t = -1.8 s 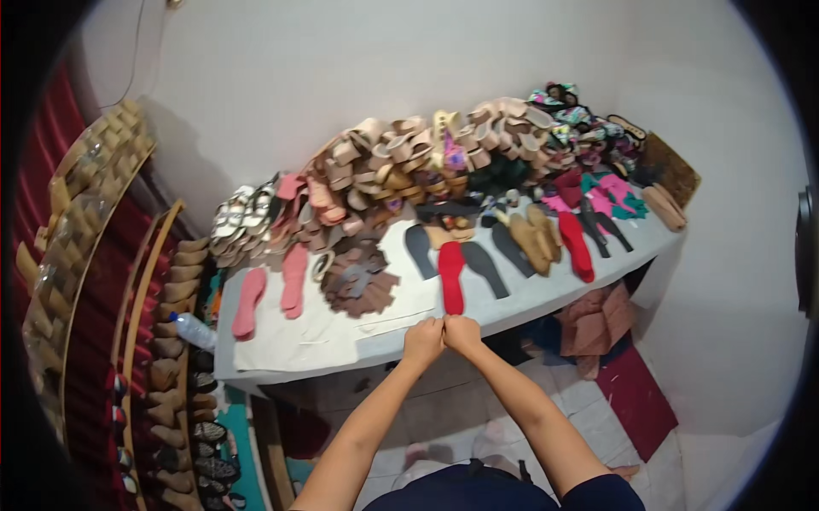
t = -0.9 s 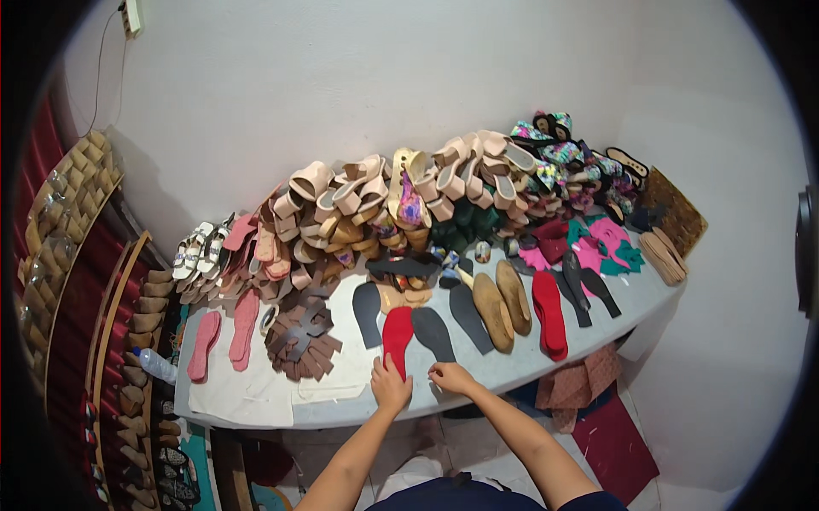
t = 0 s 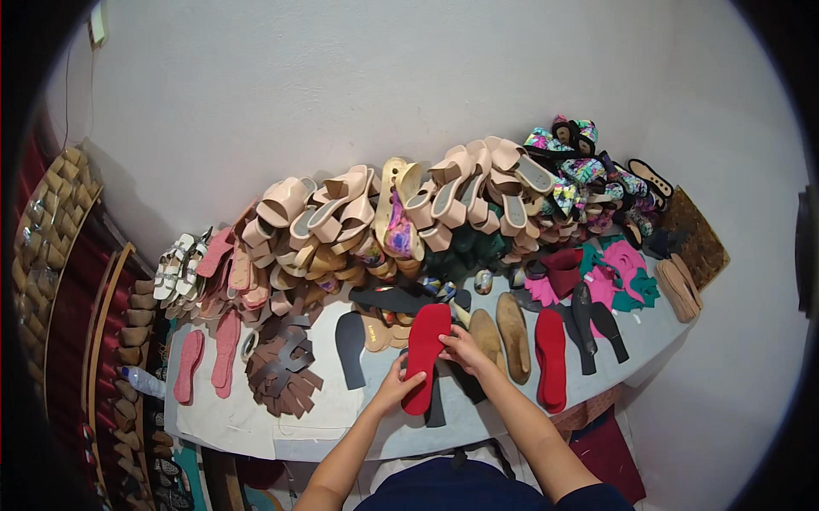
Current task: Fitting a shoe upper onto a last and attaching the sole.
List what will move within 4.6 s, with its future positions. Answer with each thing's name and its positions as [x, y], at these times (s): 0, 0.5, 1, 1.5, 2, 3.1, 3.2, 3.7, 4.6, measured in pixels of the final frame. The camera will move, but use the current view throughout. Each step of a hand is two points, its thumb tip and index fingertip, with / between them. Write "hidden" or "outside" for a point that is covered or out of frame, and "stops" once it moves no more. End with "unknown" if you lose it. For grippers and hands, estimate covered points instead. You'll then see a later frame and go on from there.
red insole: [424, 356] [482, 329] [509, 311] [511, 301] [518, 309] [460, 327] [455, 337] [442, 359] [457, 326]
wooden shoe last: [486, 337] [486, 337] [486, 337] [486, 337] [486, 337] [486, 337] [488, 352] [482, 356] [472, 359]
left hand: [428, 376]/[408, 354] [471, 328]/[491, 336] [491, 307]/[510, 308] [492, 297]/[514, 298] [481, 303]/[519, 304] [431, 327]/[464, 325] [427, 335]/[459, 337] [415, 355]/[447, 359] [449, 352]/[477, 349]
right hand: [441, 335]/[439, 329] [501, 302]/[502, 293] [533, 312]/[526, 308] [561, 268]/[567, 257] [550, 256]/[544, 248] [487, 350]/[488, 326] [478, 365]/[484, 337] [482, 370]/[495, 337] [479, 377]/[491, 339]

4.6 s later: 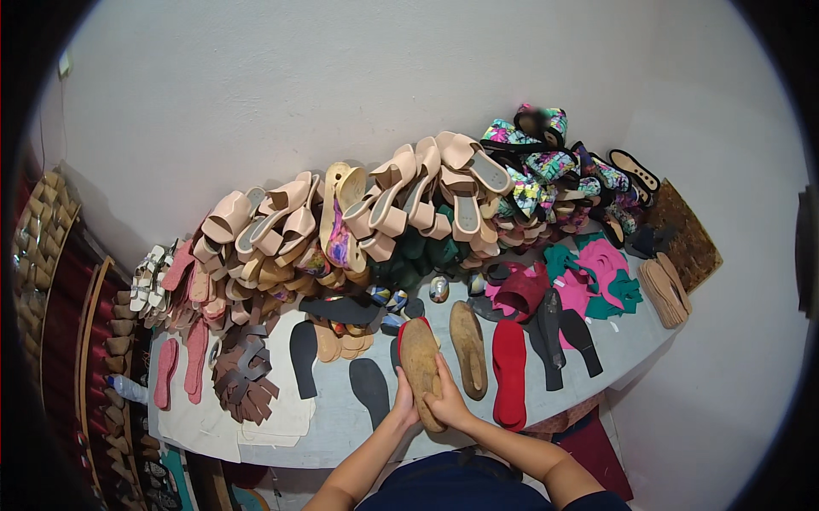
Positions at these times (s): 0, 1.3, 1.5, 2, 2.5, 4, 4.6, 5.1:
maroon shoe upper: [522, 290] [475, 293] [466, 301] [460, 330] [475, 339] [465, 365] stops
wooden shoe last: [421, 373] [534, 371] [530, 368] [511, 372] [521, 365] [532, 371] [541, 368] [548, 368]
left hand: [396, 365]/[430, 361] [440, 354]/[480, 354] [446, 351]/[483, 354] [439, 353]/[475, 359] [445, 358]/[484, 367] [436, 358]/[451, 351] [449, 355]/[460, 354] [447, 374]/[454, 359]
right hand: [426, 393]/[440, 353] [481, 311]/[478, 279] [473, 304]/[475, 281] [486, 342]/[461, 315] [485, 320]/[478, 303] [456, 345]/[446, 336] [462, 342]/[451, 331] [463, 346]/[453, 335]

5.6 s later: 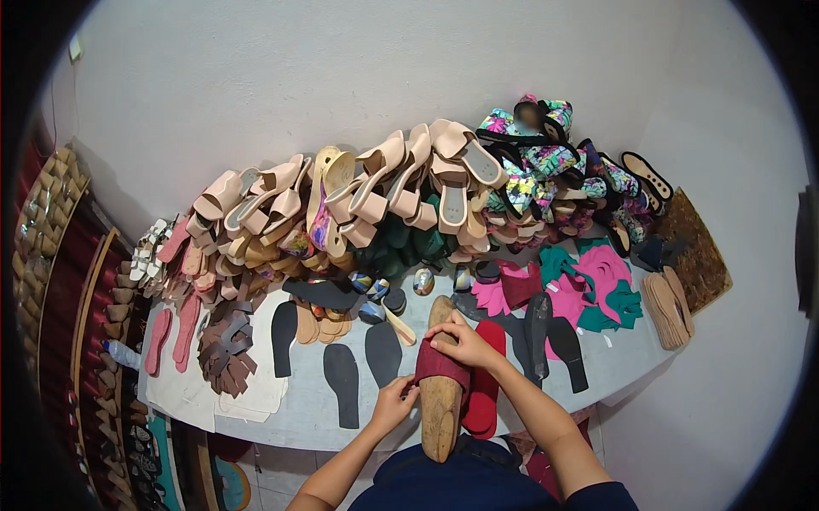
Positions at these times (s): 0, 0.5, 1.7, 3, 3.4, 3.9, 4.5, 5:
red insole: hidden hidden hidden [412, 333] [415, 333] [412, 334] [406, 336] [387, 344]
maroon shoe upper: [442, 363] [437, 366] [433, 369] [429, 357] [430, 357] [430, 356] [422, 359] [408, 362]
wooden shoe last: [440, 400] [438, 403] [436, 403] [431, 392] [432, 393] [432, 394] [427, 396] [419, 398]
left hand: [418, 389]/[417, 377] [408, 380]/[422, 383] [403, 346]/[430, 346] unknown
right hand: [433, 347]/[429, 335] [426, 349]/[427, 342] [422, 351]/[423, 346] [452, 324]/[454, 331] [455, 323]/[443, 332] [451, 324]/[448, 344] [447, 336]/[449, 343] [432, 397]/[426, 372]

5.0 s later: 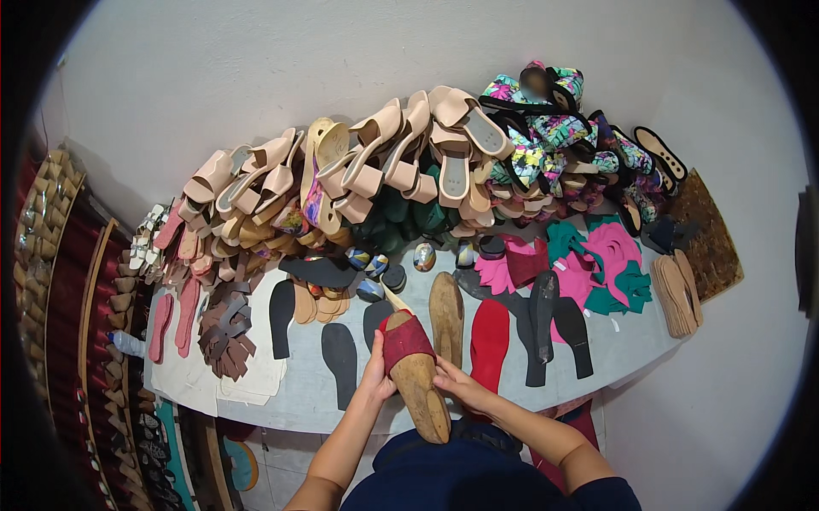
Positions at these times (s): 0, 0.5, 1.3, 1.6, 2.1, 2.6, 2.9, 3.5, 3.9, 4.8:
red insole: [385, 324] [390, 320] [392, 300] [378, 307] [332, 321] [301, 320] [300, 323] [301, 316] [295, 316] [291, 356]
maroon shoe upper: [407, 342] [411, 340] [414, 326] [397, 334] [348, 343] [315, 344] [313, 344] [316, 337] [306, 336] [279, 319]
wooden shoe last: [417, 381] [424, 375] [418, 365] [395, 374] [342, 382] [310, 379] [305, 378] [303, 373] [299, 370] [343, 367]
left hand: [375, 331]/[406, 329] [384, 326]/[410, 323] [375, 301]/[426, 304] [367, 311]/[403, 313] [315, 320]/[352, 326] [295, 324]/[323, 331] [287, 324]/[321, 331] [282, 318]/[322, 325] [282, 323]/[319, 325] [264, 311]/[286, 307]
right hand: [430, 382]/[425, 353] [429, 384]/[426, 354] [418, 387]/[438, 329] [402, 392]/[415, 347] [351, 395]/[363, 364] [319, 390]/[333, 359] [313, 386]/[329, 364] [308, 380]/[327, 357] [304, 372]/[328, 353] [352, 391]/[366, 350]

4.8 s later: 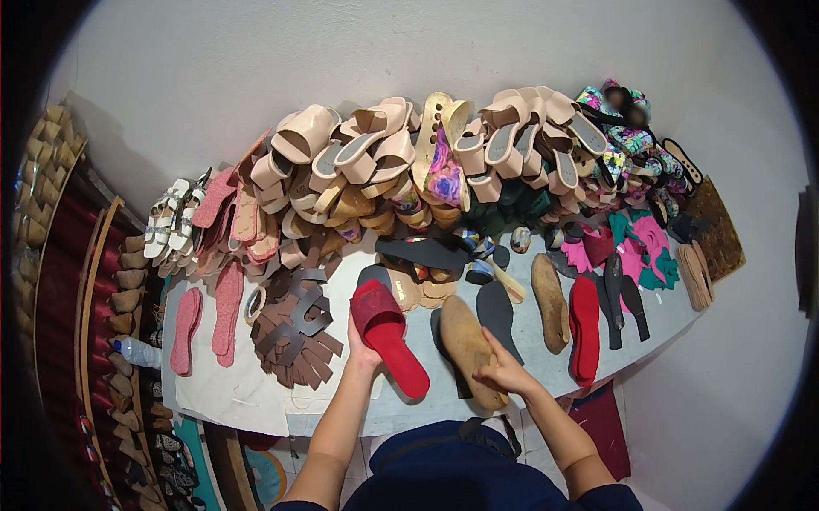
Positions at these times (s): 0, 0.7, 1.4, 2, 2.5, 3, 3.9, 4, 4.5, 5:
red insole: [394, 350] [432, 346] [437, 338] [437, 339] [438, 335] [444, 342] [444, 335] [442, 334] [437, 337] [432, 342]
maroon shoe upper: [376, 310] [425, 307] [431, 295] [435, 298] [438, 297] [429, 309] [434, 294] [434, 296] [434, 300] [433, 304]
left hand: [355, 303]/[386, 295] [390, 296]/[420, 288] [415, 326]/[405, 305] [419, 334]/[412, 316] [427, 327]/[422, 312] [399, 291]/[407, 309] [420, 331]/[416, 308] [421, 326]/[418, 312] [428, 326]/[425, 314] [419, 324]/[419, 316]
right hand: [476, 375]/[479, 332] [437, 335]/[438, 324] [447, 323]/[435, 320] [450, 325]/[441, 319] [446, 328]/[444, 337] [449, 329]/[445, 324] [451, 319]/[446, 315] [451, 322]/[444, 318] [444, 328]/[437, 332] [442, 334]/[438, 317]

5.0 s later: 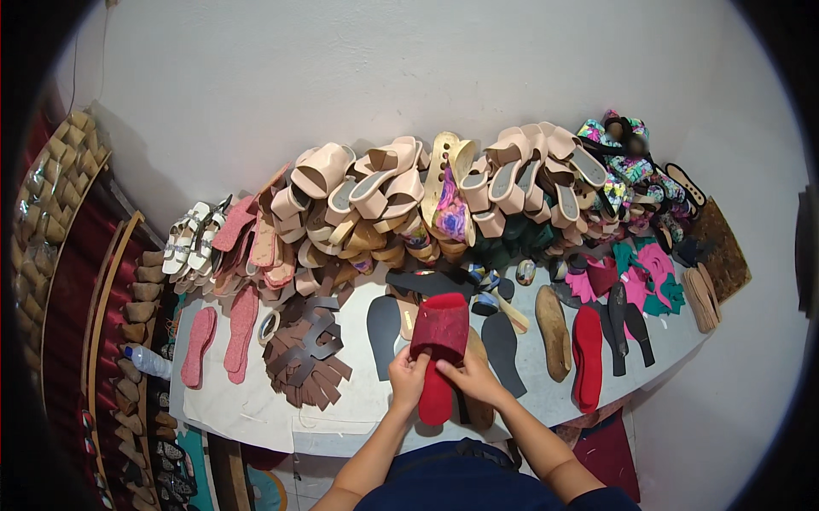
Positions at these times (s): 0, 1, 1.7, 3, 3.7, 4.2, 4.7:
red insole: [438, 367] [461, 398] [446, 364] [445, 365] [446, 373] [444, 376] [447, 387]
maroon shoe upper: [440, 331] [474, 351] [442, 330] [440, 329] [447, 348] [448, 348] [462, 358]
left hand: [426, 350]/[427, 342] [461, 372]/[468, 368] [432, 351]/[432, 346] [433, 353]/[431, 343] [439, 362]/[437, 353] [439, 362]/[438, 352] [449, 368]/[450, 361]
right hand: [447, 359]/[444, 344] [519, 294]/[489, 328] [466, 361]/[470, 341] [457, 357]/[455, 348] [485, 322]/[479, 318] [471, 331]/[473, 328] [472, 333]/[461, 314]

